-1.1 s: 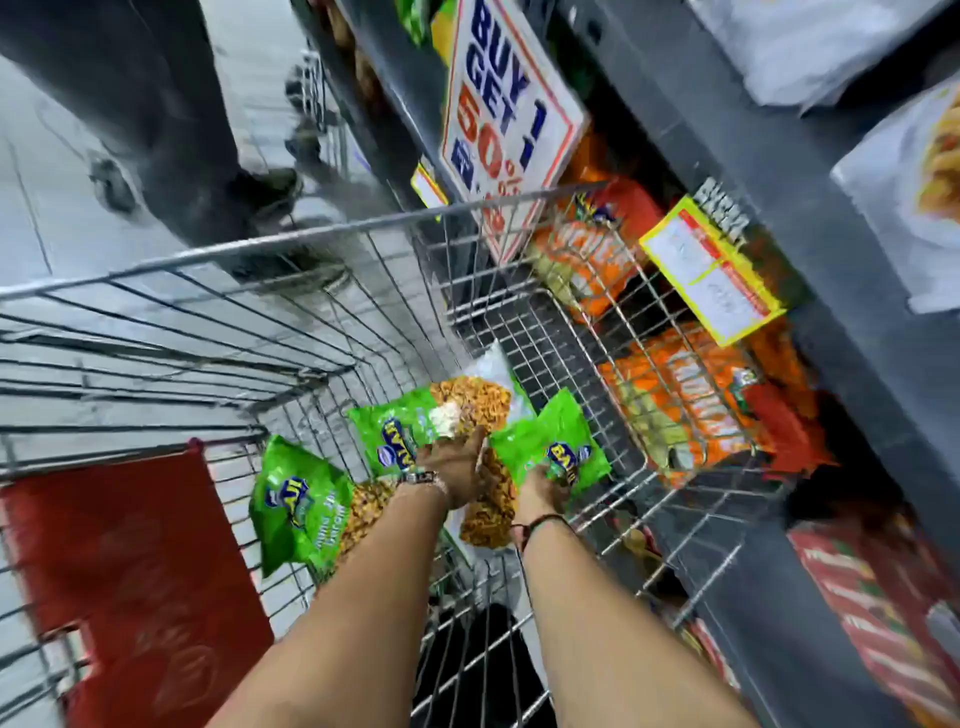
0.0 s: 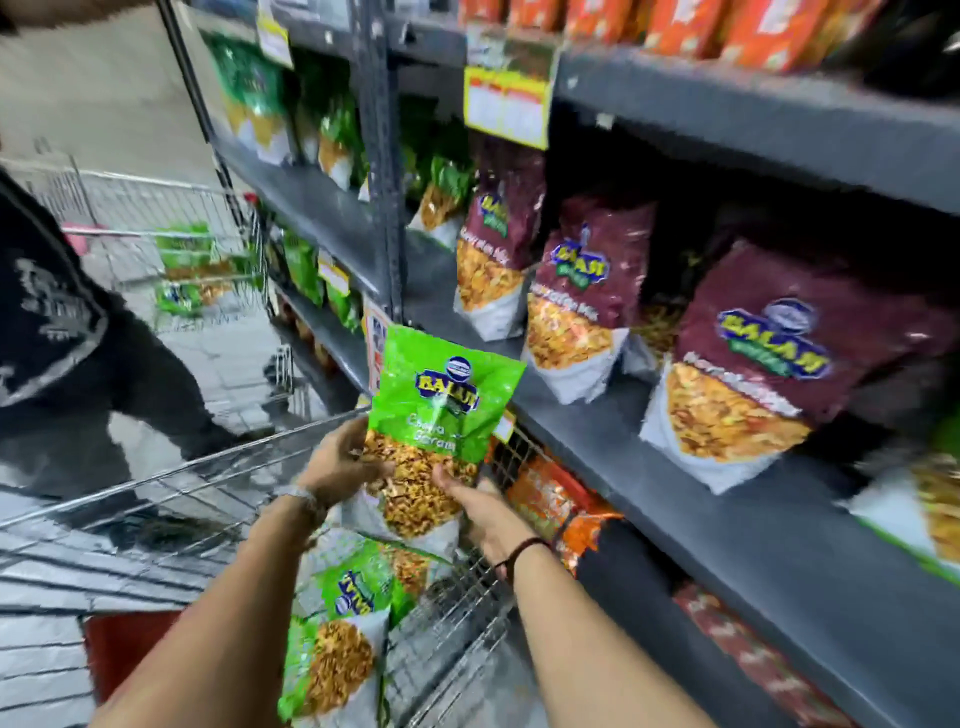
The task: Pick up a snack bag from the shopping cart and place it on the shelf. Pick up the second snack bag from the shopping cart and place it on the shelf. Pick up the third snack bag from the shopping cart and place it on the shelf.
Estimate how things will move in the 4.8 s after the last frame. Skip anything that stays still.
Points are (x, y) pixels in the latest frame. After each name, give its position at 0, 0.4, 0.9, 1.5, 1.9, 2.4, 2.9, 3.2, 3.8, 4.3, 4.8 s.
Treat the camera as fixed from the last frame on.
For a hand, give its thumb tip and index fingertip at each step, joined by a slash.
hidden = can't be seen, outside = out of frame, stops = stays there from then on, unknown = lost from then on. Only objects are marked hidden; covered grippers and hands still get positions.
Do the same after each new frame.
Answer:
green Balaji snack bag: (427, 443) (737, 466) (959, 516) (924, 505) stops
green Balaji snack bag: (333, 660) (333, 660) (333, 660) (333, 660) (301, 655) (311, 676) (338, 526) (472, 415) outside outside outside
left hand: (400, 479)/(383, 435) (708, 526)/(715, 495) (907, 519)/(890, 489) (423, 532)/(424, 504) (303, 655)/(291, 658) (311, 688)/(304, 686) (331, 527)/(304, 512) (465, 408)/(443, 387) outside outside (521, 451)/(527, 405)
right hand: (415, 467)/(445, 474) (745, 528)/(772, 486) (959, 547)/outside (526, 472)/(530, 466) (361, 611)/(361, 572) (322, 661)/(313, 626) (358, 545)/(370, 512) (452, 429)/(505, 411) outside outside (639, 425)/(652, 399)

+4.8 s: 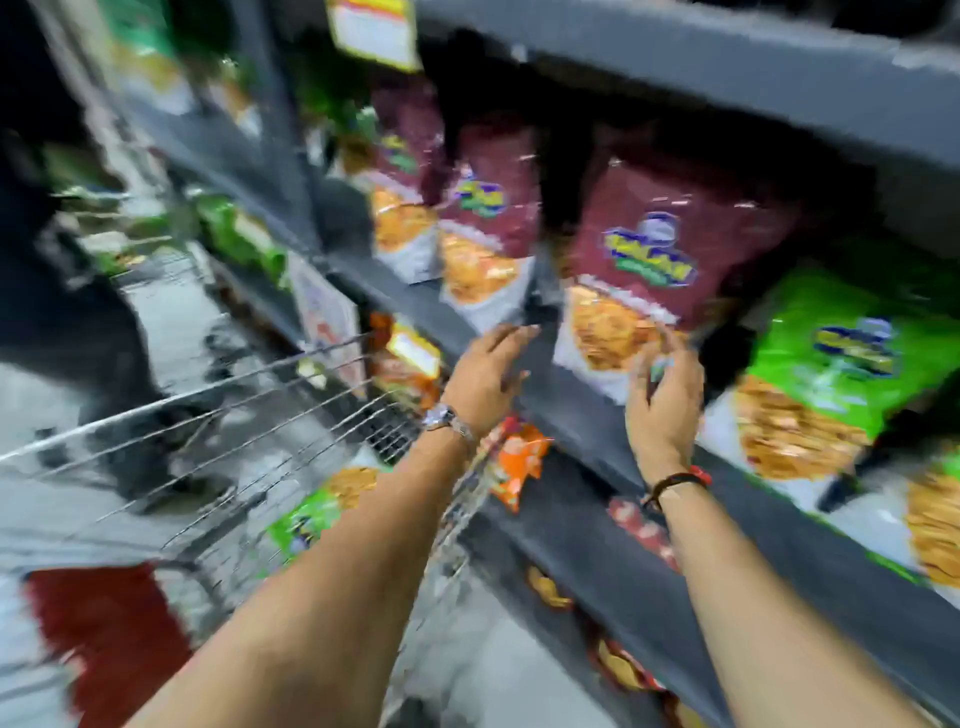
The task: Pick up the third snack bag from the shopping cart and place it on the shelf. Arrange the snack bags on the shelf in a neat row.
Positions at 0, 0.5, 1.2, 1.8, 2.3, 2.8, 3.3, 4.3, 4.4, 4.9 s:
green Balaji snack bag: (930, 513) (930, 513) (930, 513) (930, 513) (930, 513) (930, 513) (930, 513) (930, 513) (930, 513) outside
green Balaji snack bag: (330, 507) (353, 467) (384, 480) (375, 430) (649, 384) outside outside outside outside outside
left hand: (523, 378)/(532, 333) (372, 511)/(351, 507) (405, 505)/(367, 507) (375, 474)/(364, 449) (605, 368)/(580, 320) outside outside outside outside outside
right hand: (644, 356)/(659, 332) (412, 478)/(410, 447) (406, 487)/(427, 468) (375, 452)/(408, 439) (622, 403)/(646, 365) outside outside outside outside outside

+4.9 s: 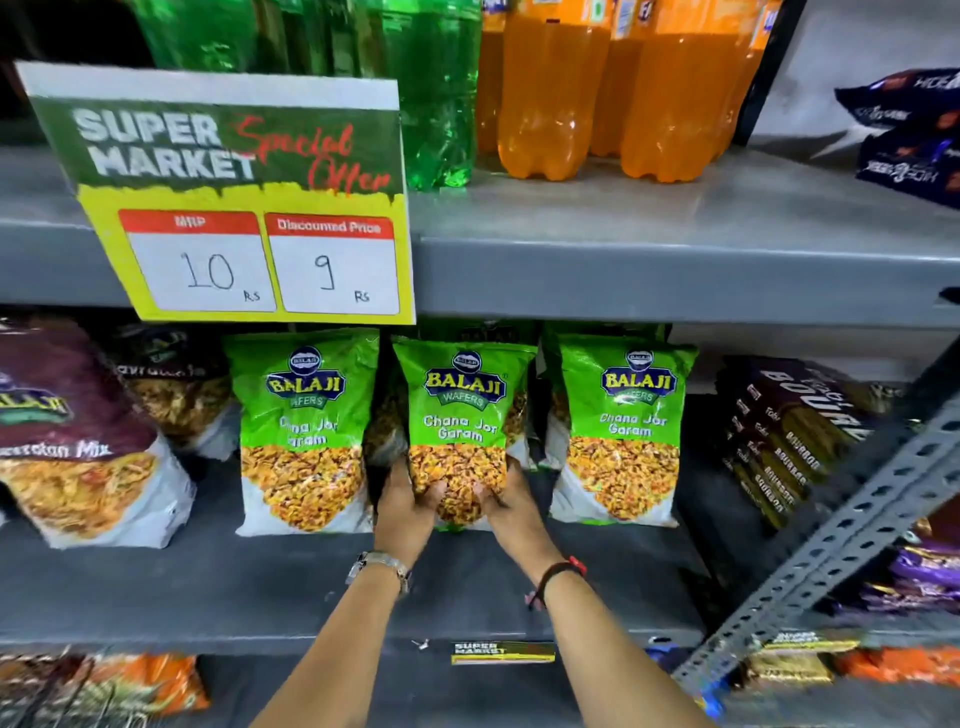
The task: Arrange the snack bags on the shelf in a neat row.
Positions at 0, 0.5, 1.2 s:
green Balaji snack bag: (461, 432) (491, 431) (494, 432)
left hand: (450, 481)/(416, 454) (447, 470)/(415, 436) (293, 495)/(262, 452)
right hand: (462, 471)/(495, 456) (512, 460)/(553, 423) (314, 508)/(359, 462)

